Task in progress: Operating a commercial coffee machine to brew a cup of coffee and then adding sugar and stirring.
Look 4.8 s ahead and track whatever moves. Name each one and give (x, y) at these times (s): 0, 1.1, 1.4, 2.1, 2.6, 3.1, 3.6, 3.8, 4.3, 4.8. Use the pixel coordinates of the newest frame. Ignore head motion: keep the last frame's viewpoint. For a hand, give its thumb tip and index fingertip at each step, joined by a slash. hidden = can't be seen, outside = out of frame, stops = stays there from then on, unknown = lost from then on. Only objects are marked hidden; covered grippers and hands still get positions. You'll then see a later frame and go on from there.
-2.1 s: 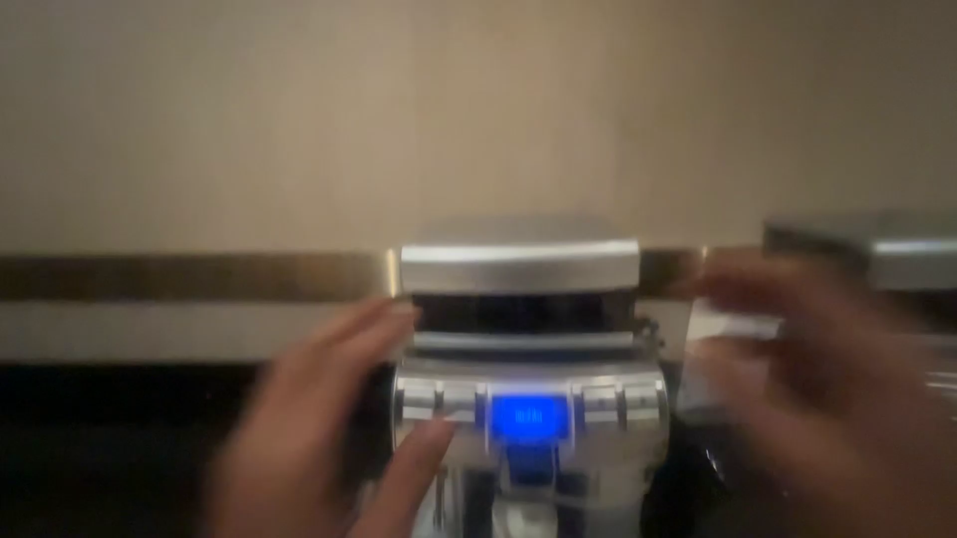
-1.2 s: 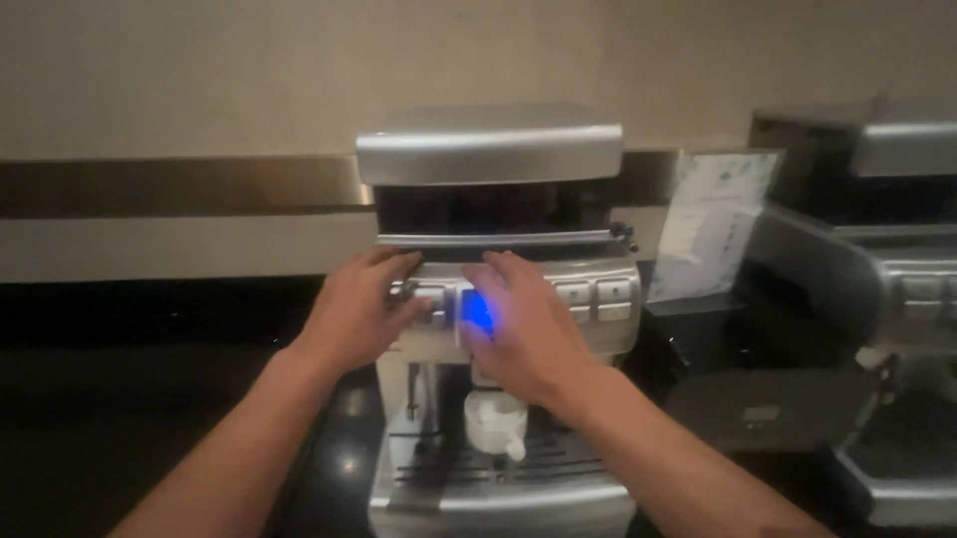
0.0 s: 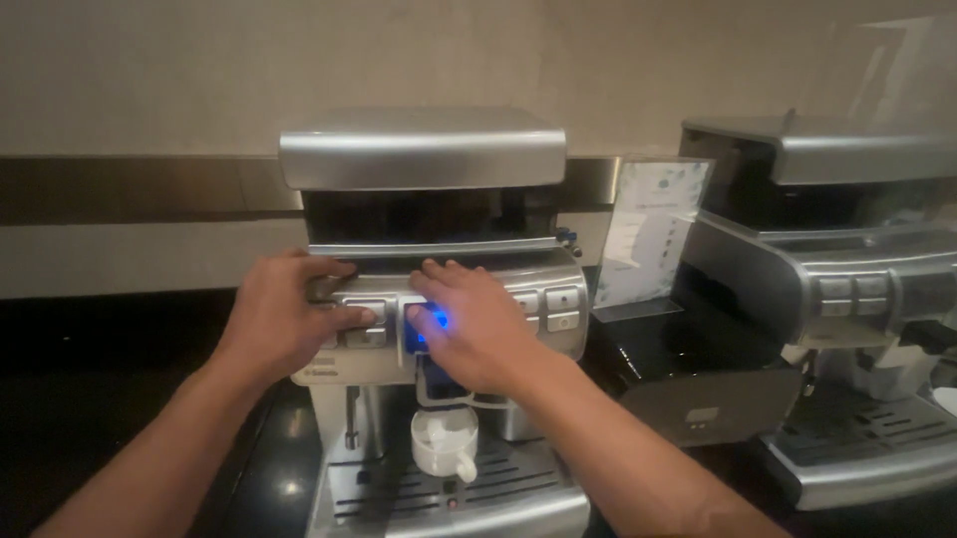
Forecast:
left hand: (373, 314)/(346, 267) (359, 318)/(349, 277) (364, 314)/(355, 265) (371, 329)/(367, 275) (378, 332)/(364, 273) (382, 341)/(365, 271) (373, 364)/(367, 292) (373, 369)/(369, 284) (378, 380)/(369, 285) (377, 383)/(371, 284)
right hand: (418, 312)/(419, 275) (453, 314)/(421, 275) (449, 321)/(437, 274) (444, 325)/(442, 273) (444, 326)/(443, 272) (442, 332)/(443, 275) (485, 338)/(489, 287) stops

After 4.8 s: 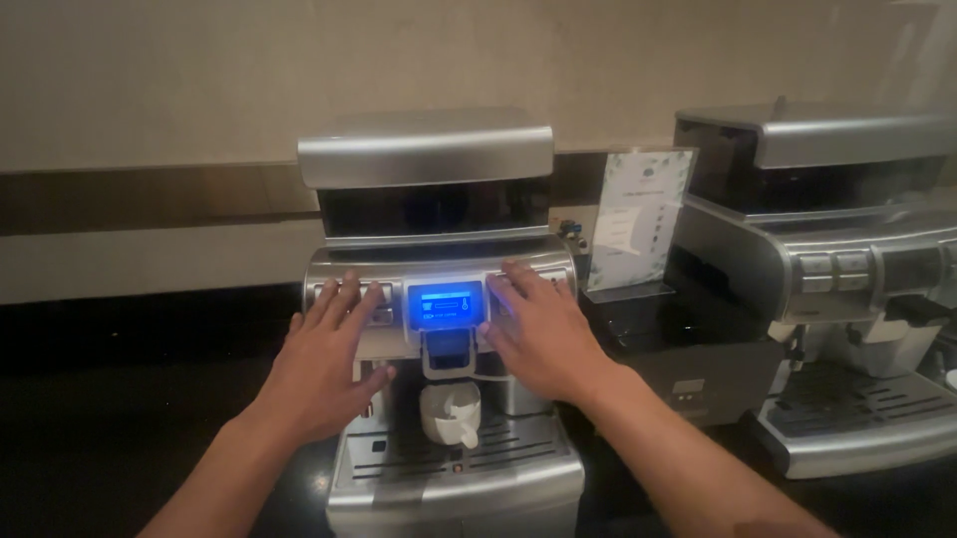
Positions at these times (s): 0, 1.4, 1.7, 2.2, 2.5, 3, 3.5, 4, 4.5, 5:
left hand: (387, 374)/(376, 282) (386, 381)/(376, 287) (385, 378)/(377, 286) (385, 380)/(378, 288) (387, 381)/(380, 291) (388, 379)/(376, 287) (405, 389)/(387, 296) (450, 382)/(431, 299) (722, 296)/(704, 206) outside
right hand: (488, 331)/(493, 278) (489, 331)/(492, 282) (489, 322)/(491, 278) (493, 318)/(493, 276) (493, 323)/(493, 280) (489, 330)/(490, 285) (477, 358)/(489, 289) (522, 372)/(527, 301) (795, 283)/(806, 221) outside

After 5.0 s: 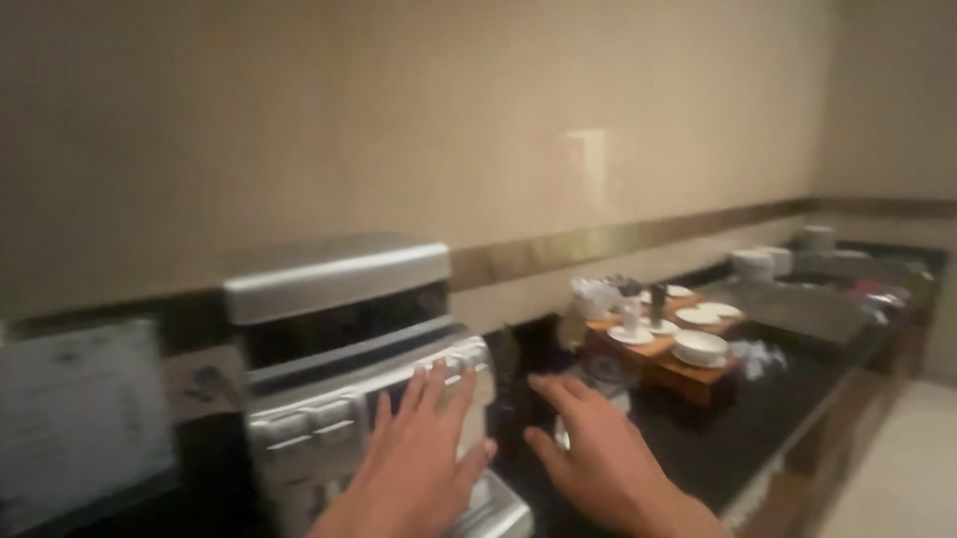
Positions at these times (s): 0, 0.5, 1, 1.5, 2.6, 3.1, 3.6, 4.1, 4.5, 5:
left hand: (491, 457)/(468, 373) (535, 410)/(516, 350) (589, 356)/(572, 313) (628, 300)/(608, 274) (566, 314)/(546, 295) (560, 314)/(542, 300) (564, 321)/(545, 310) (568, 320)/(551, 316) (568, 313)/(552, 303) (559, 304)/(552, 305)
right hand: (532, 440)/(533, 379) (565, 407)/(574, 360) (637, 341)/(631, 319) (662, 277)/(655, 269) (565, 309)/(557, 304) (555, 338)/(547, 333) (544, 340)/(539, 333) (546, 343)/(544, 340) (552, 306)/(549, 304) (559, 288)/(553, 290)

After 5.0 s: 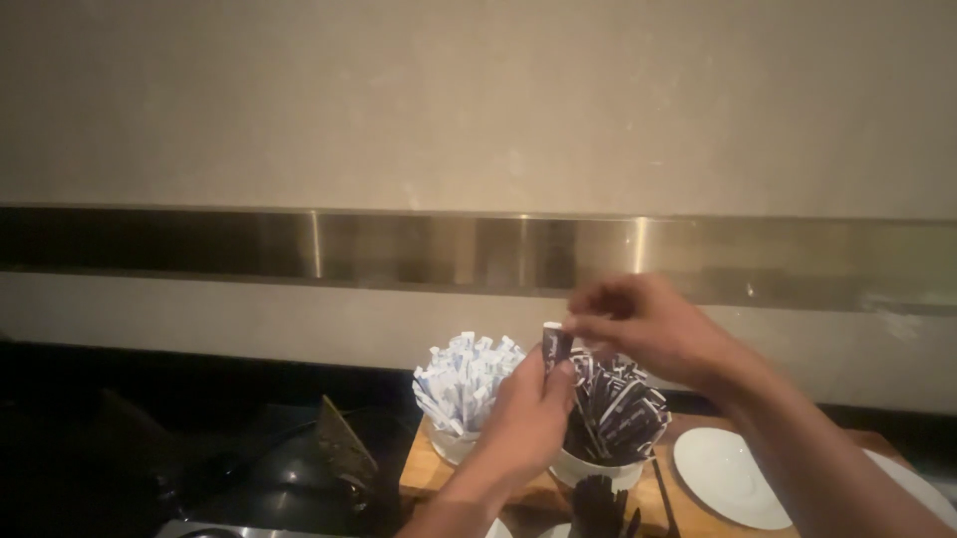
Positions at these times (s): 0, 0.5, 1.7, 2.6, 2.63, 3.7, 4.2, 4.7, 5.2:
dark brown sugar sachets: (555, 353) (573, 374) (565, 385) (245, 454) (172, 503) hidden outside outside outside
thin black stirrer: hidden hidden (637, 466) (373, 357) (321, 383) hidden hidden outside outside
left hand: (568, 365)/(572, 356) (583, 377)/(597, 392) (574, 378)/(592, 390) (246, 430)/(315, 423) (170, 473)/(253, 462) unknown
right hand: (575, 328)/(572, 325) (635, 522)/(642, 506) (642, 447)/(647, 435) (348, 364)/(312, 386) (291, 393)/(255, 414) unknown

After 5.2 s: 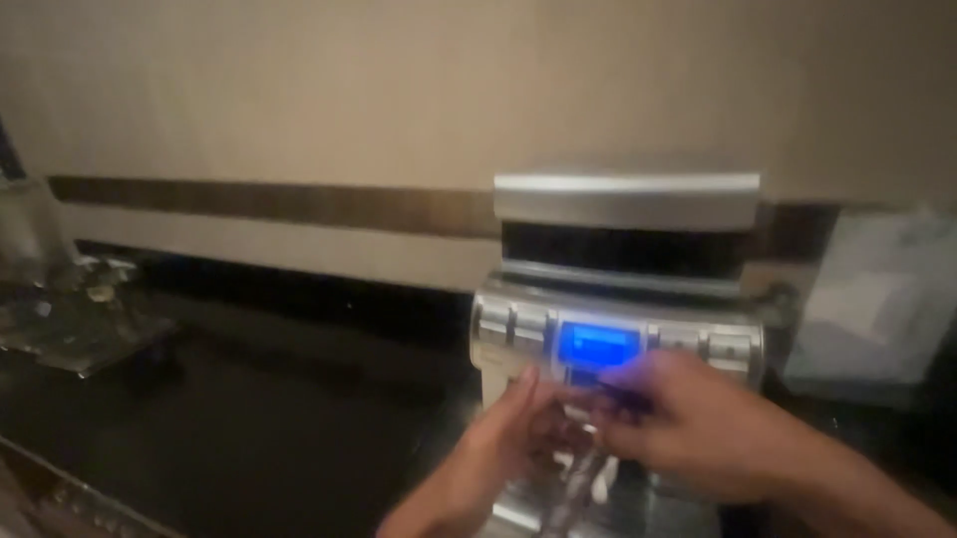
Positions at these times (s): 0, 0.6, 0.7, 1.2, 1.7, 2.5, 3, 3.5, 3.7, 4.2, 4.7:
dark brown sugar sachets: (576, 490) (478, 432) (499, 379) (456, 428) (526, 401) (431, 390) (438, 428) (450, 363) (463, 392) (505, 409) (487, 407)
thin black stirrer: (621, 395) (533, 367) (531, 352) (530, 373) (557, 369) (520, 356) (520, 370) (537, 346) (529, 360) (544, 346) (542, 348)
left hand: (525, 359)/(590, 392) (448, 272)/(540, 329) (453, 277)/(542, 335) (487, 313)/(547, 381) (521, 399)/(532, 427) (453, 299)/(522, 350) (467, 313)/(526, 368) (477, 294)/(531, 352) (493, 324)/(533, 358) (536, 389)/(550, 395) (522, 376)/(527, 400)
right hand: (589, 426)/(592, 438) (496, 397)/(512, 408) (497, 401)/(512, 417) (499, 392)/(498, 391) (528, 381)/(532, 395) (482, 369)/(492, 396) (495, 386)/(498, 407) (498, 367)/(506, 387) (509, 370)/(514, 383) (525, 364)/(530, 366) (514, 366)/(527, 380)

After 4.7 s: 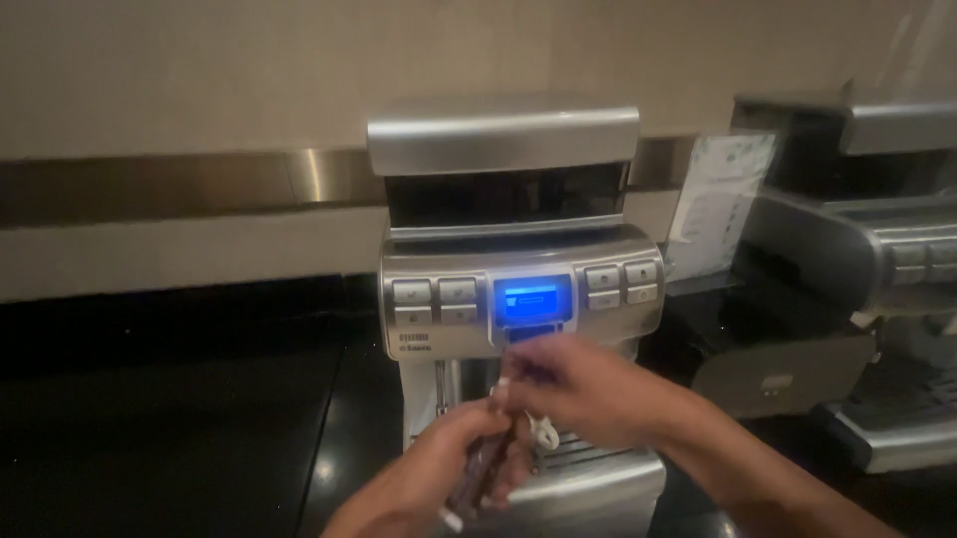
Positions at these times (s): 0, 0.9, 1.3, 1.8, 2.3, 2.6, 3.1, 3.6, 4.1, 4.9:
dark brown sugar sachets: (478, 460) (439, 432) (473, 450) (475, 453) (475, 471) (501, 456) (509, 482) (492, 433) (548, 410) (516, 362)
thin black stirrer: (523, 369) (550, 352) (533, 361) (546, 368) (561, 352) (558, 371) (540, 401) (546, 359) (577, 350) (546, 356)
left hand: (500, 409)/(515, 433) (395, 306)/(499, 358) (496, 368)/(530, 424) (503, 417)/(514, 454) (455, 366)/(526, 423) (425, 336)/(521, 393) (511, 435)/(539, 431) (495, 390)/(499, 403) (525, 354)/(529, 369) (514, 357)/(511, 380)
right hand: (501, 400)/(515, 411) (510, 378)/(528, 407) (518, 392)/(525, 410) (515, 398)/(546, 418) (514, 381)/(543, 416) (521, 407)/(541, 437) (523, 426)/(534, 436) (502, 401)/(514, 403) (533, 399)/(532, 376) (524, 375)/(506, 376)

